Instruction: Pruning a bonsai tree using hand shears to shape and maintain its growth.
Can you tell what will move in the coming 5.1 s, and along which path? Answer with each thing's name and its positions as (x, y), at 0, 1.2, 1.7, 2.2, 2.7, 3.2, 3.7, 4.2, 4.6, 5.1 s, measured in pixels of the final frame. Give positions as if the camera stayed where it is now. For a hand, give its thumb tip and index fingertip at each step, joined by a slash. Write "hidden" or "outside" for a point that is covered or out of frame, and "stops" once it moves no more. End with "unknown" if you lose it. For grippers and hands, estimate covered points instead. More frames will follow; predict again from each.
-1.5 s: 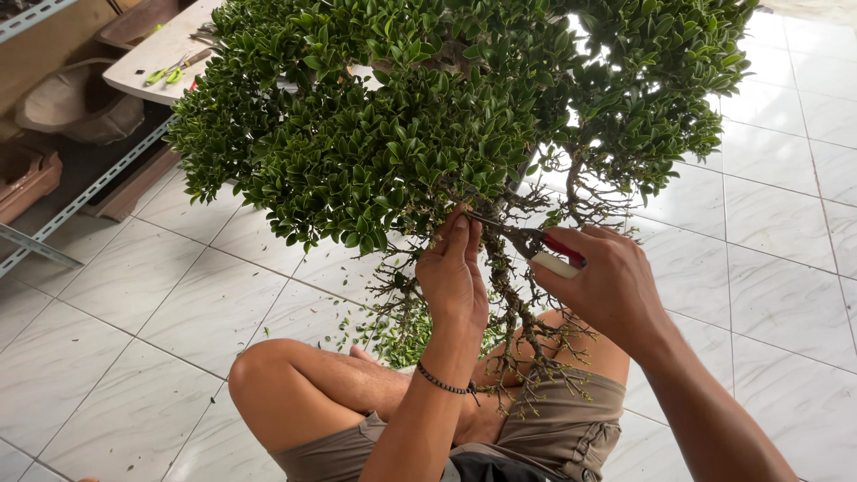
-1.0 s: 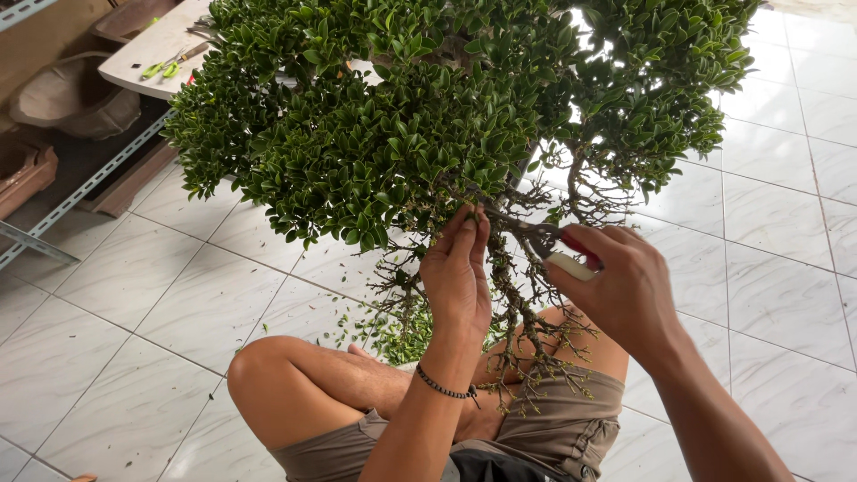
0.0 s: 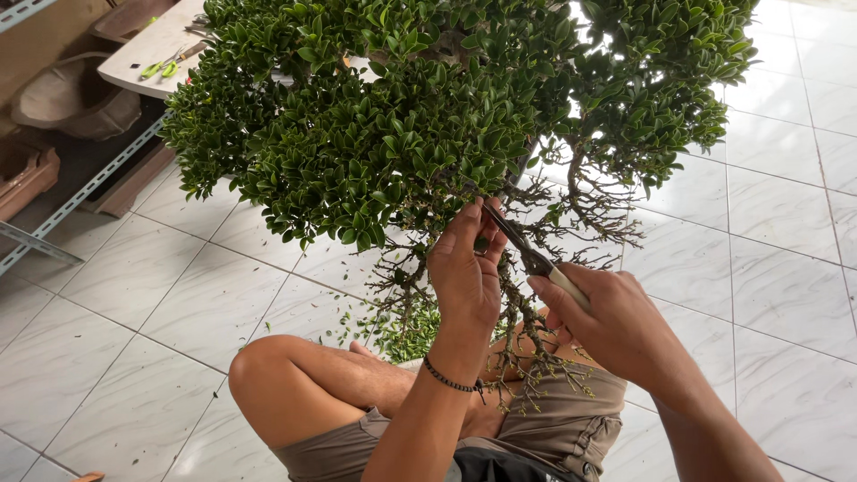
pruning shears with red and white handles: (537, 262) (526, 252) (536, 248) (529, 243) (525, 247) (529, 253) (519, 238) (516, 234) (527, 235) (523, 224)
right hand: (536, 280)/(543, 314) (527, 255)/(534, 299) (544, 255)/(552, 295) (539, 250)/(545, 292) (529, 249)/(537, 294) (526, 279)/(542, 239) (522, 266)/(547, 209) (520, 259)/(542, 210) (531, 266)/(556, 209) (527, 256)/(546, 197)

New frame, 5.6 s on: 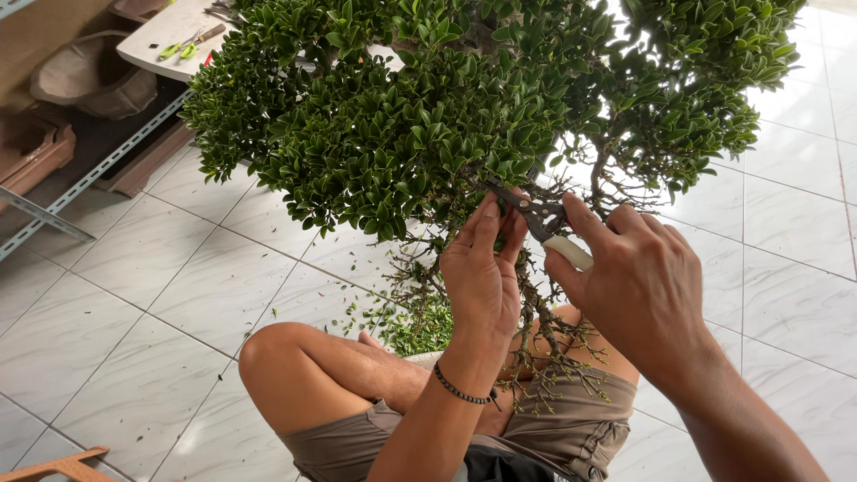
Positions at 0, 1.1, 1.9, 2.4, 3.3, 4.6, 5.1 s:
pruning shears with red and white handles: (545, 221) (564, 251) (557, 211) (556, 209) (597, 246) (595, 432) (625, 278)
left hand: (493, 212)/(498, 196) (509, 235)/(523, 215) (502, 231)/(508, 204) (500, 230)/(506, 201) (514, 253)/(526, 227) (368, 232)/(371, 219) (448, 169)/(442, 162)
right hand: (549, 251)/(568, 199) (563, 267)/(570, 252) (564, 225)/(563, 213) (565, 223)/(560, 211) (600, 272)/(592, 247) (582, 426)/(607, 419) (624, 313)/(638, 267)

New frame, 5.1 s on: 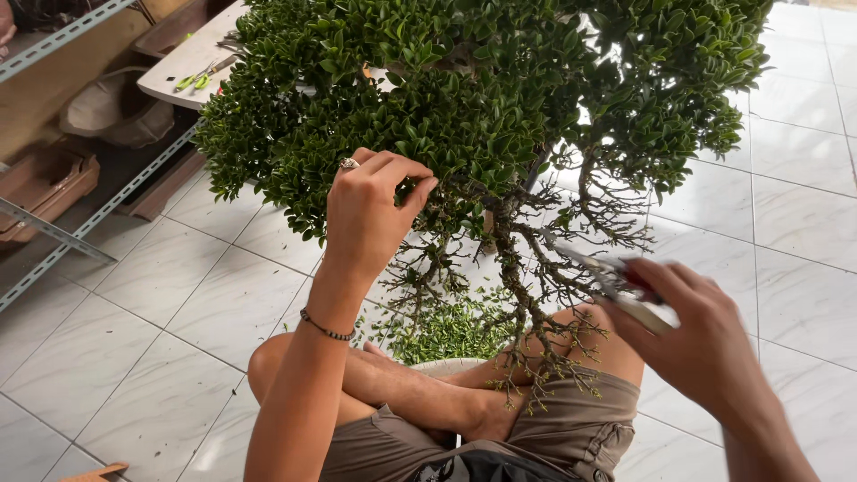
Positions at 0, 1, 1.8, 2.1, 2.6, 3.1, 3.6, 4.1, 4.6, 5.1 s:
pruning shears with red and white handles: (609, 278) (505, 215) (507, 199) (510, 198) (500, 222) (507, 214) (591, 240) (637, 287) (646, 302) (653, 320)
left hand: (433, 181)/(427, 175) (421, 192)/(433, 170) (421, 199)/(438, 171) (422, 196)/(439, 173) (422, 192)/(435, 160) (408, 181)/(425, 166) (420, 187)/(426, 184) (401, 188)/(419, 200) (420, 175)/(456, 182) (437, 184)/(435, 198)
right hand: (610, 312)/(622, 267) (508, 239)/(519, 221) (509, 217)/(518, 210) (515, 213)/(522, 212) (502, 239)/(536, 286) (509, 232)/(549, 275) (592, 258)/(619, 310) (644, 304)/(653, 347) (656, 320)/(640, 347) (664, 337)/(638, 354)

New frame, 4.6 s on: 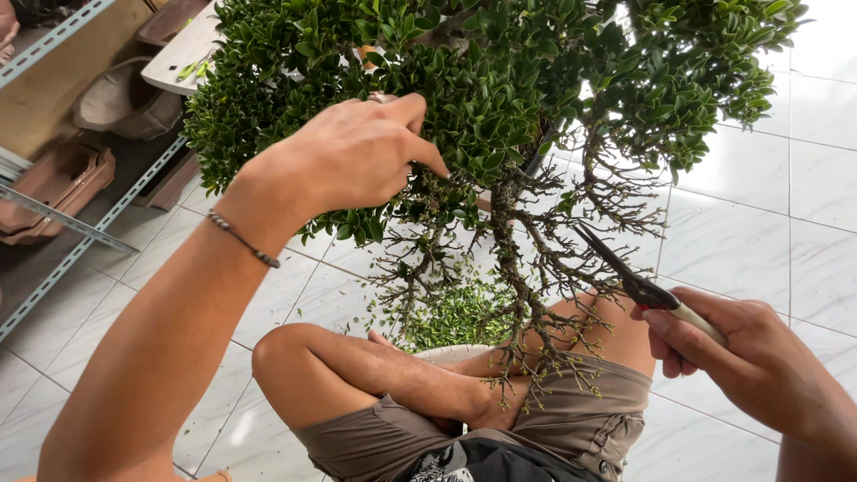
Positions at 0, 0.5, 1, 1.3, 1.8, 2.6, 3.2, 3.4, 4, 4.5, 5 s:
pruning shears with red and white handles: (649, 295) (658, 314) (668, 337) (692, 366) (811, 450) (590, 324) (520, 251) (514, 247) (508, 237) (501, 236) (516, 244)
left hand: (398, 163)/(440, 169) (420, 172)/(419, 187) (405, 167)/(416, 182) (418, 178)/(421, 192) (426, 173)/(403, 181) (327, 219)/(351, 238) (450, 165)/(462, 170) (449, 172)/(457, 178) (449, 166)/(443, 183) (448, 170)/(440, 188) (445, 167)/(453, 167)
right hand: (660, 315)/(643, 343) (669, 333)/(641, 350) (678, 358)/(648, 374) (701, 386)/(663, 392) (792, 450)/(756, 457) (605, 335)/(555, 345) (527, 255)/(515, 297) (519, 249)/(499, 284) (507, 244)/(513, 290) (500, 239)/(503, 286) (517, 250)/(516, 293)

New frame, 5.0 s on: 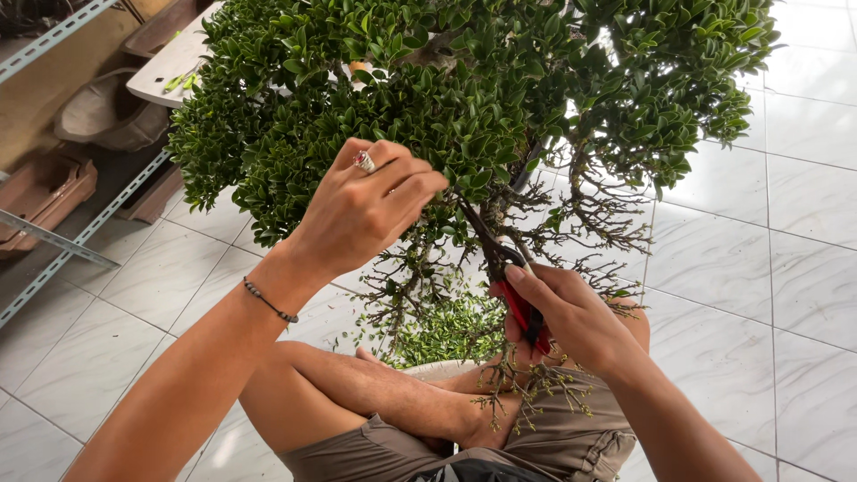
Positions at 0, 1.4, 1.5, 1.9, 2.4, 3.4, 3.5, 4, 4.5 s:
pruning shears with red and white handles: (506, 262) (552, 206) (546, 200) (532, 196) (532, 192) (655, 276) (680, 307) (655, 429) (686, 410)
left hand: (435, 186)/(443, 186) (438, 176)/(449, 176) (440, 180)/(452, 176) (440, 181)/(450, 172) (438, 180)/(450, 172) (333, 228)/(336, 227) (278, 253)/(276, 253) (246, 318)/(238, 314) (339, 321)/(339, 307)
right hand: (508, 269)/(507, 312) (548, 231)/(552, 203) (545, 221)/(549, 197) (538, 210)/(540, 189) (543, 202)/(541, 203) (643, 299)/(644, 254) (673, 331)/(673, 287) (652, 437)/(650, 412) (666, 412)/(670, 401)

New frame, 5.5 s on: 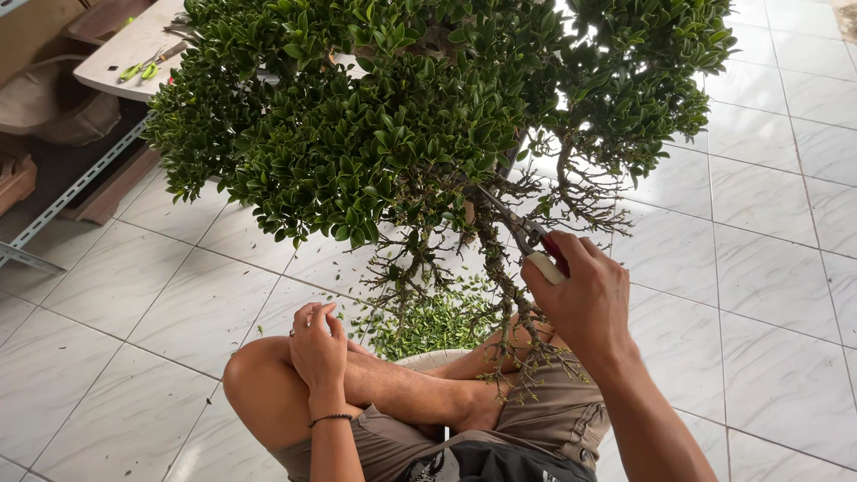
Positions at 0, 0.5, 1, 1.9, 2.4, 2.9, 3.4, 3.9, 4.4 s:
pruning shears with red and white handles: (529, 237) (537, 234) (536, 231) (538, 224) (548, 209) (548, 204) (551, 201) (548, 216) (548, 213)
right hand: (524, 261)/(547, 244) (536, 258)/(553, 239) (534, 255)/(552, 237) (544, 248)/(569, 221) (566, 234)/(573, 201) (561, 223)/(575, 196) (566, 219)/(577, 197) (552, 243)/(569, 218) (554, 238)/(570, 214)

